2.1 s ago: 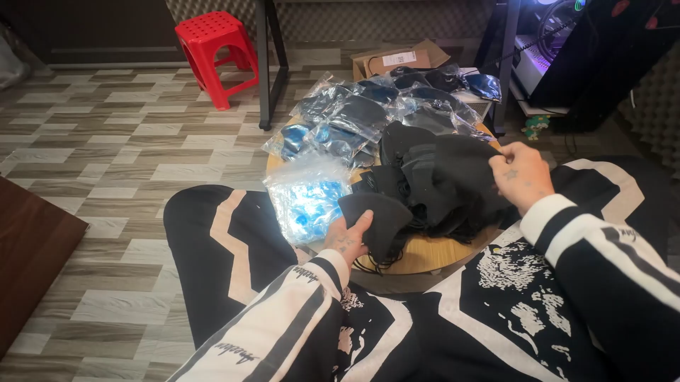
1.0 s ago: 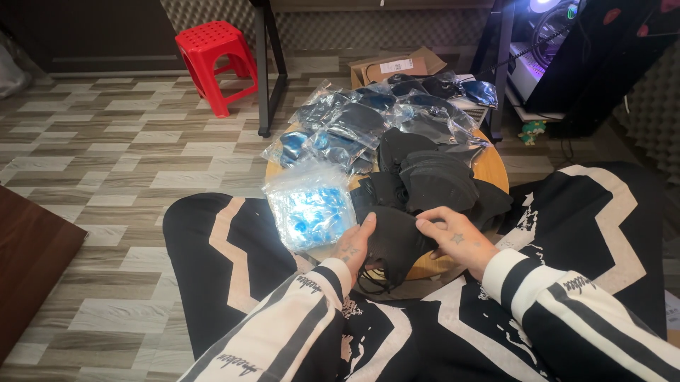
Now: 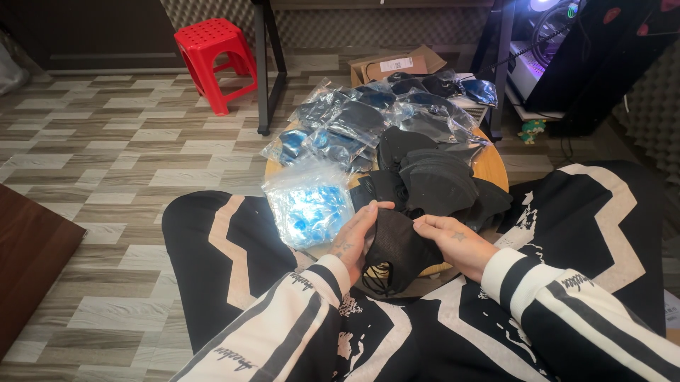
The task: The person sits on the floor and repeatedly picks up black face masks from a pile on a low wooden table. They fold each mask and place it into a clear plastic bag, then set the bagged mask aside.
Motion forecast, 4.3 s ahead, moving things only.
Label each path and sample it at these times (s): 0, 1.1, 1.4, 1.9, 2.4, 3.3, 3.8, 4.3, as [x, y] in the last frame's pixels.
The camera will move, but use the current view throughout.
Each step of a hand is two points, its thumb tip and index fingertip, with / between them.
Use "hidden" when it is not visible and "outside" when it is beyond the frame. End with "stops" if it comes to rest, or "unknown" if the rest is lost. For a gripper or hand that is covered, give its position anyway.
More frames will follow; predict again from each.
stack of black face masks: [397, 246] [383, 237] [385, 237] [386, 238] [380, 229] [388, 239] [391, 229] [392, 231]
black face mask: [440, 185] [440, 185] [436, 185] [441, 189] [437, 190] [397, 232] stops
left hand: [376, 203]/[392, 204] [375, 223]/[361, 229] [375, 226]/[363, 232] [376, 226]/[364, 231] [368, 217]/[358, 223] [374, 200]/[369, 223] [354, 190]/[371, 186] [369, 186]/[389, 188]
right hand: [416, 222]/[402, 231] [435, 221]/[436, 204] [445, 209]/[448, 195] [466, 180]/[466, 170] [459, 176]/[454, 173] [413, 213]/[412, 207] [414, 206]/[407, 209] [409, 207]/[401, 212]

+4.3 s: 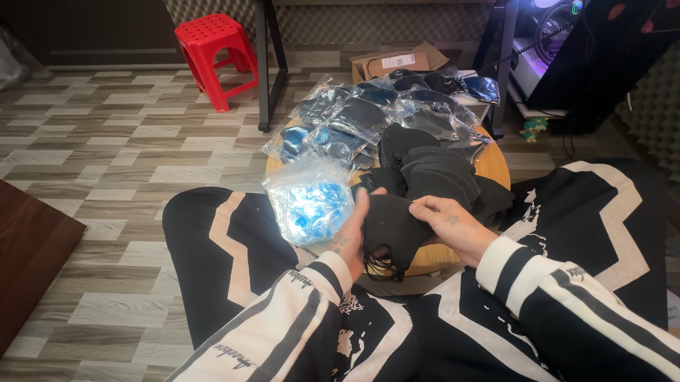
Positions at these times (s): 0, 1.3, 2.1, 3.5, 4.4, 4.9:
stack of black face masks: [392, 230] [384, 235] [379, 225] [389, 229] [375, 226] [380, 227]
black face mask: [440, 178] [433, 185] [456, 177] [391, 227] hidden hidden
left hand: [368, 184]/[389, 187] [362, 218]/[354, 225] [355, 211]/[348, 217] [353, 188]/[374, 187] [355, 209]/[346, 219] [360, 212]/[350, 221]
right hand: [409, 205]/[401, 211] [443, 201]/[442, 193] [483, 157]/[479, 151] [410, 205]/[402, 214] [426, 208]/[428, 204] [432, 211]/[435, 200]

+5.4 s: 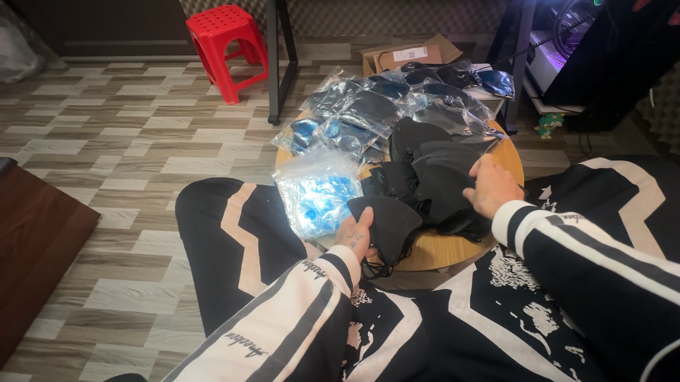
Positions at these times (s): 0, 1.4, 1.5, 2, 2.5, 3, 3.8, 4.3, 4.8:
black face mask: [448, 175] [399, 224] [401, 223] [401, 227] [398, 222] [400, 223] hidden hidden hidden
left hand: [370, 208]/[359, 217] [388, 202]/[377, 208] [383, 201]/[375, 210] [377, 198]/[371, 216] [362, 183]/[382, 176] [378, 181]/[397, 186] [371, 205]/[363, 216] [372, 206]/[363, 217] [364, 198]/[357, 207]
right hand: [469, 191]/[474, 174] [425, 211]/[426, 204] [426, 211]/[429, 206] [421, 207]/[423, 201] [419, 203]/[409, 210] [418, 202]/[408, 211] [445, 203]/[448, 195] [458, 191]/[460, 186] [480, 153]/[475, 146]

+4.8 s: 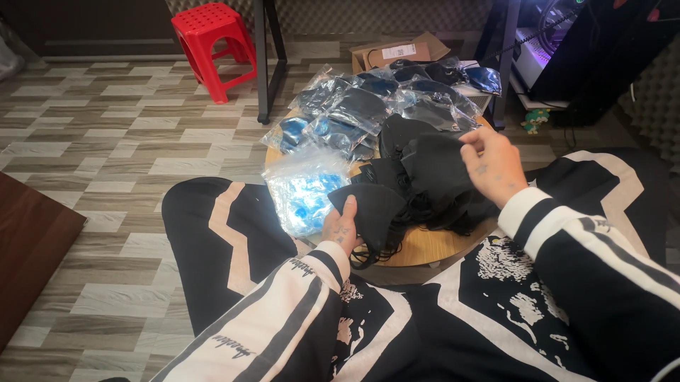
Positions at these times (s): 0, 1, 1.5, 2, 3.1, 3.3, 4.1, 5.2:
stack of black face masks: [373, 211] [382, 222] [388, 222] [387, 220] [384, 222] [387, 223] [387, 224] [378, 233]
black face mask: [439, 168] [393, 213] [391, 218] [389, 216] hidden hidden hidden hidden
black face mask: hidden hidden hidden [439, 167] [439, 167] [439, 167] [441, 169] [385, 216]
left hand: [355, 194]/[348, 204] [358, 173]/[367, 202] [365, 189]/[365, 208] [354, 176]/[380, 174] [359, 207]/[352, 212] [370, 202]/[360, 209] [365, 204]/[354, 211] [364, 196]/[356, 202]
right hand: [468, 148]/[463, 141] [410, 191]/[411, 188] [406, 194]/[401, 202] [402, 196]/[392, 209] [434, 203]/[439, 192] [434, 203]/[436, 191] [466, 178]/[467, 165] [416, 201]/[407, 201]

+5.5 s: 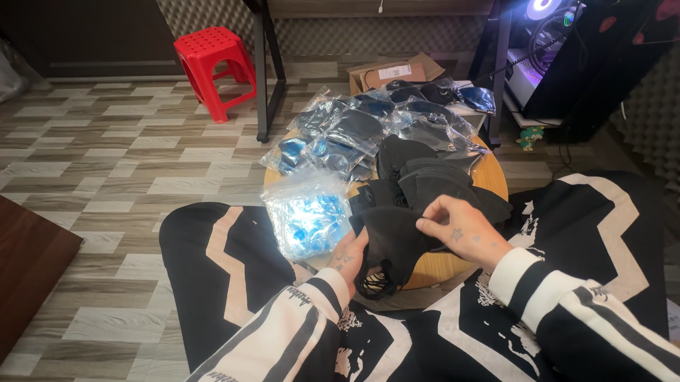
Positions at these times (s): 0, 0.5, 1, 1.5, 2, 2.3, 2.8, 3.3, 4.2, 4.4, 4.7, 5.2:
stack of black face masks: [380, 253] [389, 250] [391, 243] [395, 247] [382, 244] [382, 244] [384, 245] [382, 246] [380, 252] [384, 251] [391, 247] [389, 242]
black face mask: hidden hidden hidden [437, 192] [437, 192] [437, 192] [433, 194] [438, 191] [388, 240] [395, 242] [394, 244] [391, 238]
left hand: [375, 213]/[370, 223] [370, 213]/[365, 232] [353, 200]/[378, 194] [377, 205]/[391, 212] [352, 232]/[345, 240] [354, 230]/[346, 239] [360, 227]/[351, 238] [362, 225]/[352, 236] [379, 211]/[369, 219] [386, 208]/[374, 226] [378, 204]/[368, 228] [352, 194]/[379, 190]
right hand: [419, 224]/[424, 222] [418, 224]/[421, 218] [411, 221]/[401, 233] [406, 220]/[399, 229] [432, 228]/[432, 219] [433, 229]/[432, 216] [446, 213]/[446, 201] [469, 189]/[470, 181] [408, 225]/[408, 218] [415, 225]/[417, 221] [415, 225]/[417, 210] [414, 217]/[402, 226]

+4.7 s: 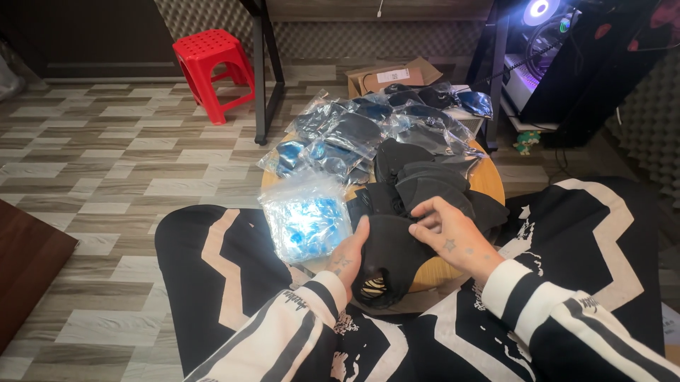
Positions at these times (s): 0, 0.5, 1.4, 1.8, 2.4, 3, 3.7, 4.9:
stack of black face masks: [389, 253] [387, 247] [393, 245] [379, 241] [381, 243] [373, 234] [384, 254] [393, 246]
black face mask: hidden hidden [434, 197] [434, 197] [430, 200] [440, 197] [395, 246] [395, 245]
left hand: [376, 209]/[366, 233] [351, 199]/[378, 195] [381, 224]/[382, 228] [360, 230]/[346, 238] [358, 232]/[345, 236] [350, 226]/[338, 232] [371, 221]/[370, 233] [373, 211]/[382, 218]
right hand: [414, 230]/[416, 215] [413, 222]/[401, 231] [410, 220]/[404, 226] [435, 221]/[437, 213] [445, 213]/[447, 206] [469, 188]/[468, 179] [415, 227]/[415, 221] [410, 218]/[403, 227]

